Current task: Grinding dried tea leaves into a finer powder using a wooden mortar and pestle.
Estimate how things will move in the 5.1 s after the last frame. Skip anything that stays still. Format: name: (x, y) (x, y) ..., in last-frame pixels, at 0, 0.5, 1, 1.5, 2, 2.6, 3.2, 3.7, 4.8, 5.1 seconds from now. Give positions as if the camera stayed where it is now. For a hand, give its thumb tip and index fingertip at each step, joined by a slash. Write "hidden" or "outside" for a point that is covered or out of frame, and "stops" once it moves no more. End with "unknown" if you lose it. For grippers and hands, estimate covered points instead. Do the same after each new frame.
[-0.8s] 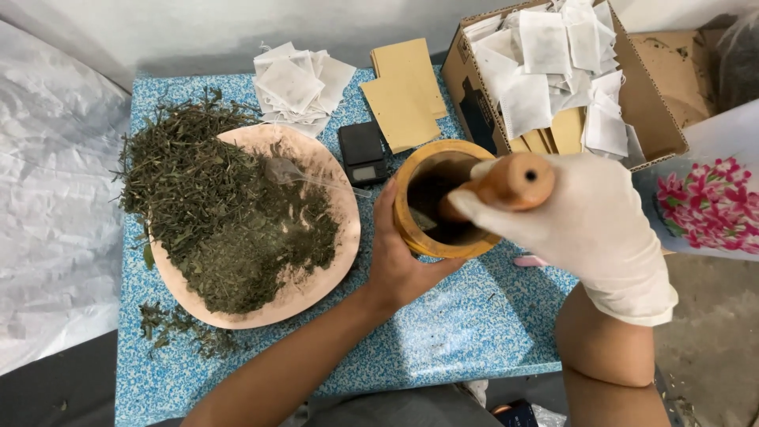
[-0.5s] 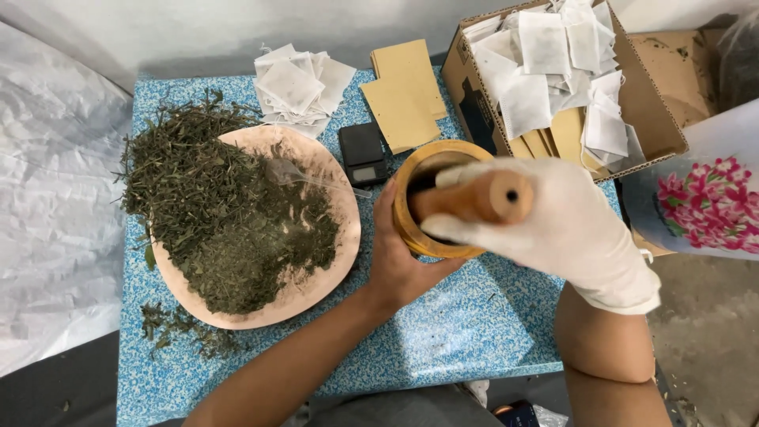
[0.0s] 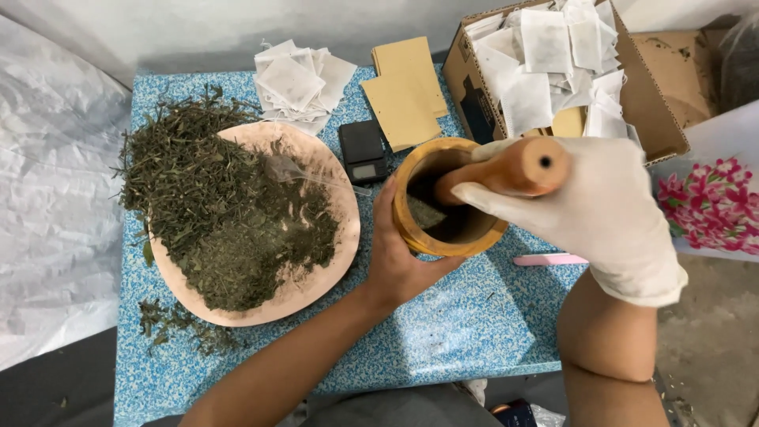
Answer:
wooden pestle: (500, 176) (505, 139) (510, 138) (497, 151) (487, 164) (513, 194) (520, 212) (524, 215) (523, 208) (557, 228)
right hand: (466, 194)/(492, 165) (471, 166)/(563, 187) (494, 137)/(518, 122) (470, 170)/(537, 196) (462, 170)/(509, 182) (486, 198)/(501, 176) (488, 207)/(522, 194) (518, 217)/(627, 238) (486, 218)/(499, 191) (507, 202)/(572, 177)

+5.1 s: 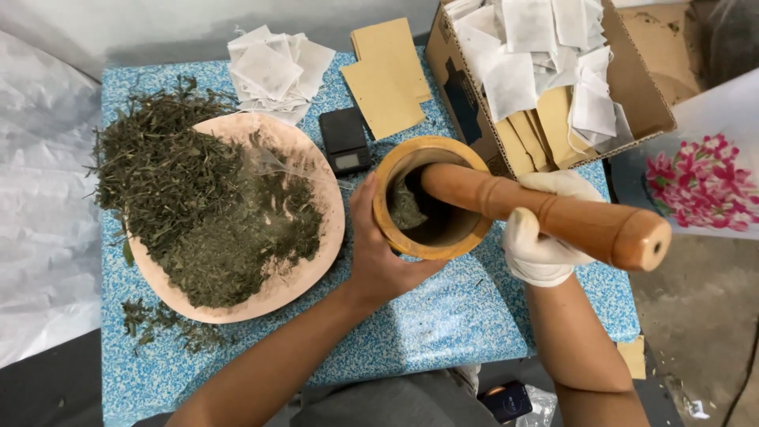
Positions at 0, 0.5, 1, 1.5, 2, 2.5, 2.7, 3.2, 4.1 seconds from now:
wooden pestle: (536, 212) (513, 188) (482, 176) (475, 179) (483, 176) (515, 198) (494, 197) (492, 187) (488, 199)
right hand: (486, 187)/(550, 159) (507, 185)/(572, 196) (454, 186)/(476, 155) (448, 187)/(457, 159) (463, 183)/(469, 186) (467, 202)/(491, 173) (467, 211)/(483, 182) (458, 200)/(484, 167) (458, 204)/(483, 184)

